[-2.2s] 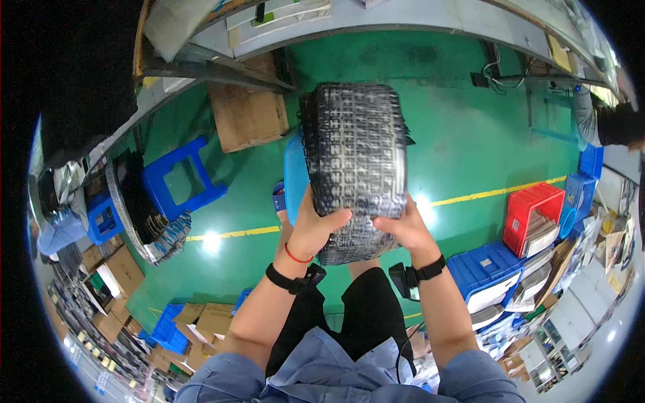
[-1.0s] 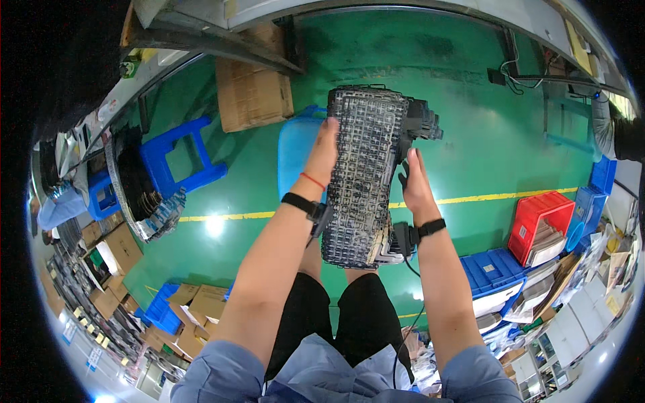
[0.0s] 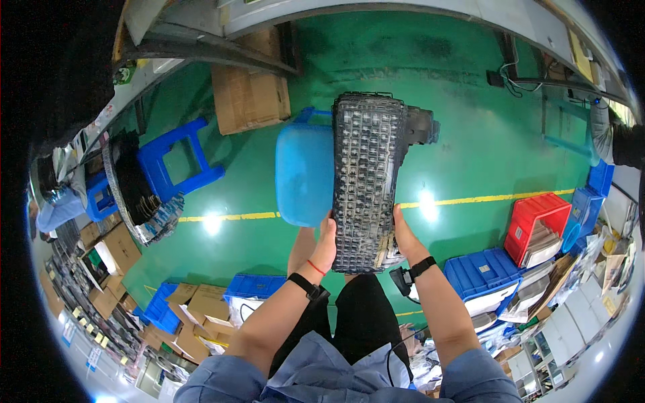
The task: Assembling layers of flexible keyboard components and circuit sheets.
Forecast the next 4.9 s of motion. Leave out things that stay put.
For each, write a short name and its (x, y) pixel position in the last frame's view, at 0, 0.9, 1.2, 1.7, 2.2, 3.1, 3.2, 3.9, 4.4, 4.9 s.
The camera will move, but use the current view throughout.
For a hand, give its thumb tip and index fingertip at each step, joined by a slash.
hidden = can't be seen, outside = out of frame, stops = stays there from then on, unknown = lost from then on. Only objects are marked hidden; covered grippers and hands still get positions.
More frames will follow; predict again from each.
stack of silver keyboard circuit sheets: (367, 179) (362, 178) (367, 180) (368, 185) (365, 180) (364, 181) (366, 179) (363, 177) (347, 196) (347, 196)
left hand: (329, 219)/(336, 211) (297, 247)/(317, 248) (317, 250)/(342, 235) (321, 253)/(339, 238) (289, 248)/(303, 242) (335, 245)/(326, 227) (318, 222)/(316, 212) (343, 173)/(330, 157) (248, 225)/(251, 213) (150, 258)/(158, 252)
right hand: (393, 204)/(381, 203) (430, 189)/(425, 183) (350, 74)/(359, 66) (338, 87)/(357, 80) (433, 168)/(431, 158) (402, 183)/(388, 183) (419, 170)/(401, 165) (390, 152)/(388, 146) (433, 195)/(435, 187) (232, 246)/(240, 231)

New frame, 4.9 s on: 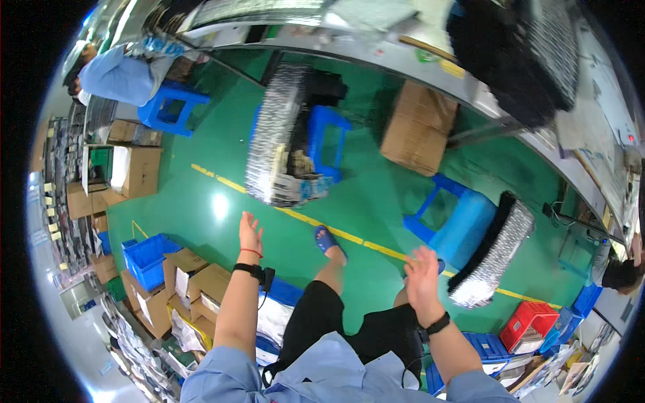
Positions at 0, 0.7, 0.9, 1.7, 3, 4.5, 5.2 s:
stack of keyboard sheets with blue-tipped tails: (282, 136) (282, 136) (296, 132) (298, 137) (297, 138) (281, 166) (397, 274)
left hand: (243, 213)/(248, 212) (252, 81)/(256, 87) (303, 74)/(305, 83) (325, 75)/(323, 92) (322, 64)/(318, 83) unknown
right hand: (432, 254)/(423, 245) (316, 225)/(307, 227) (318, 224)/(310, 213) (321, 239)/(321, 224) (289, 236)/(277, 217) (345, 223)/(330, 208) (475, 279)/(449, 274)

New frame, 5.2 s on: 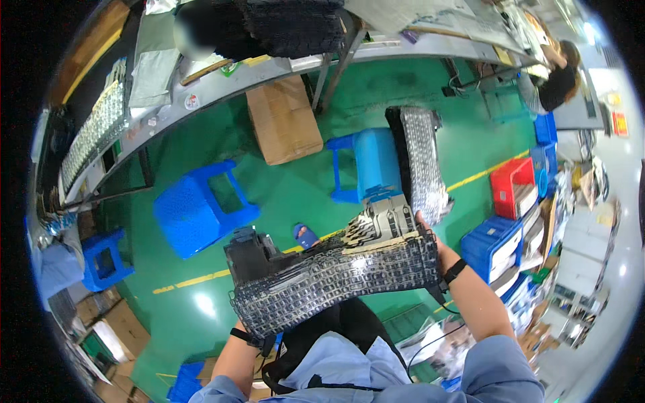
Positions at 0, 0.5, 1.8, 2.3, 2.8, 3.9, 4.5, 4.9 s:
stack of keyboard sheets with blue-tipped tails: (338, 272) (368, 198) (364, 204) (368, 204) (368, 207) (369, 191) (369, 195) (374, 186)
right hand: (418, 211)/(391, 225) (378, 93)/(371, 115) (360, 90)/(358, 110) (357, 93)/(354, 106) (352, 99)/(351, 109) (389, 140)/(360, 104) (430, 167)/(444, 144) (423, 172)/(429, 155)

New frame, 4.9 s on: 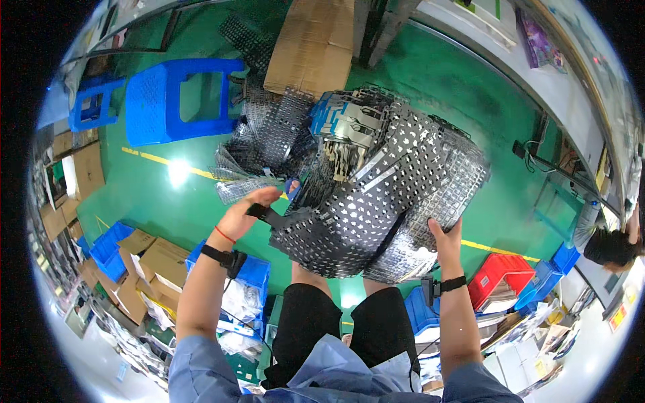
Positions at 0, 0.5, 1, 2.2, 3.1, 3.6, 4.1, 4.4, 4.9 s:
left hand: (258, 197)/(276, 188) (324, 239)/(318, 203) (334, 200)/(315, 179) (319, 157)/(334, 164) (361, 215)/(327, 177) (286, 202)/(277, 181) (248, 239)/(255, 238) (250, 222)/(257, 222) (246, 190)/(254, 195)
right hand: (431, 220)/(453, 206) (438, 218)/(464, 211) (430, 217)/(448, 206) (393, 225)/(432, 211) (398, 200)/(421, 189) (342, 287)/(356, 272) (222, 303)/(219, 288) (244, 199)/(254, 188) (242, 189)/(253, 172)

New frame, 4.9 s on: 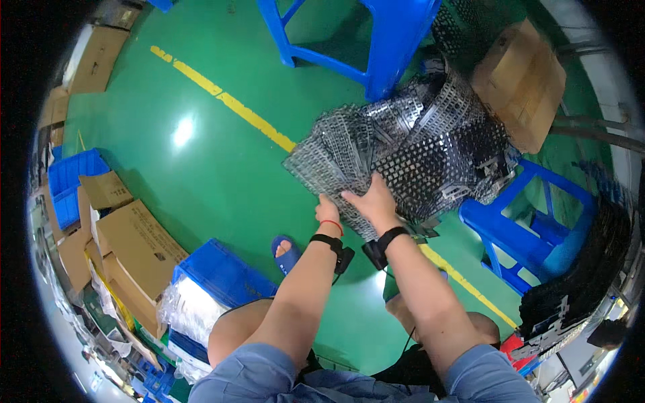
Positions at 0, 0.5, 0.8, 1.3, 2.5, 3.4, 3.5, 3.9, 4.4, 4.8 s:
thin bundle of silver keyboard circuit sheets: (335, 171) (350, 164) (376, 161) (366, 116) (415, 153) hidden hidden hidden (610, 318) hidden
left hand: (323, 193)/(326, 205) (318, 176)/(306, 190) (338, 173)/(335, 186) (355, 169)/(341, 165) (401, 169)/(404, 141) (587, 257)/(618, 256) unknown
right hand: (351, 192)/(377, 174) (376, 185)/(384, 168) (417, 181)/(424, 161) (404, 171)/(414, 150) (419, 164)/(424, 149) unknown

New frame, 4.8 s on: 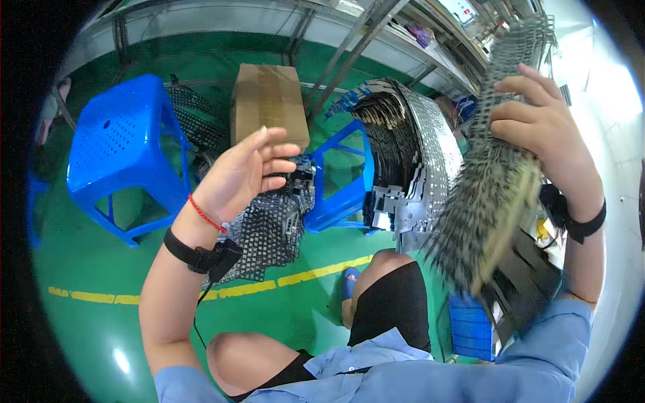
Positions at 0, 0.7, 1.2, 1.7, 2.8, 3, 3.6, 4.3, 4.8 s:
thin bundle of silver keyboard circuit sheets: (499, 176) (436, 159) hidden hidden hidden hidden hidden hidden hidden
black perforated keyboard sheets: (267, 222) (267, 222) (267, 222) (264, 215) (287, 181) (263, 144) (278, 146) (269, 176) (270, 198)
loose bunch of gray keyboard circuit sheets: (227, 232) (227, 232) (227, 232) (227, 232) (227, 232) (227, 232) (227, 232) (243, 224) (231, 204)
left hand: (263, 126)/(292, 130) (366, 210)/(371, 217) (228, 202)/(208, 205) (240, 191)/(219, 193) (252, 178)/(243, 181) (268, 181)/(261, 186) (280, 198)/(268, 184) (235, 241)/(234, 253) (239, 223)/(225, 238)
right hand: (511, 135)/(505, 128) (450, 166)/(431, 137) (261, 244)/(266, 231) (270, 213)/(291, 211) (291, 185)/(294, 186) (281, 160)/(286, 154) (290, 154)/(295, 151) (281, 170)/(283, 162) (282, 180)/(283, 171)

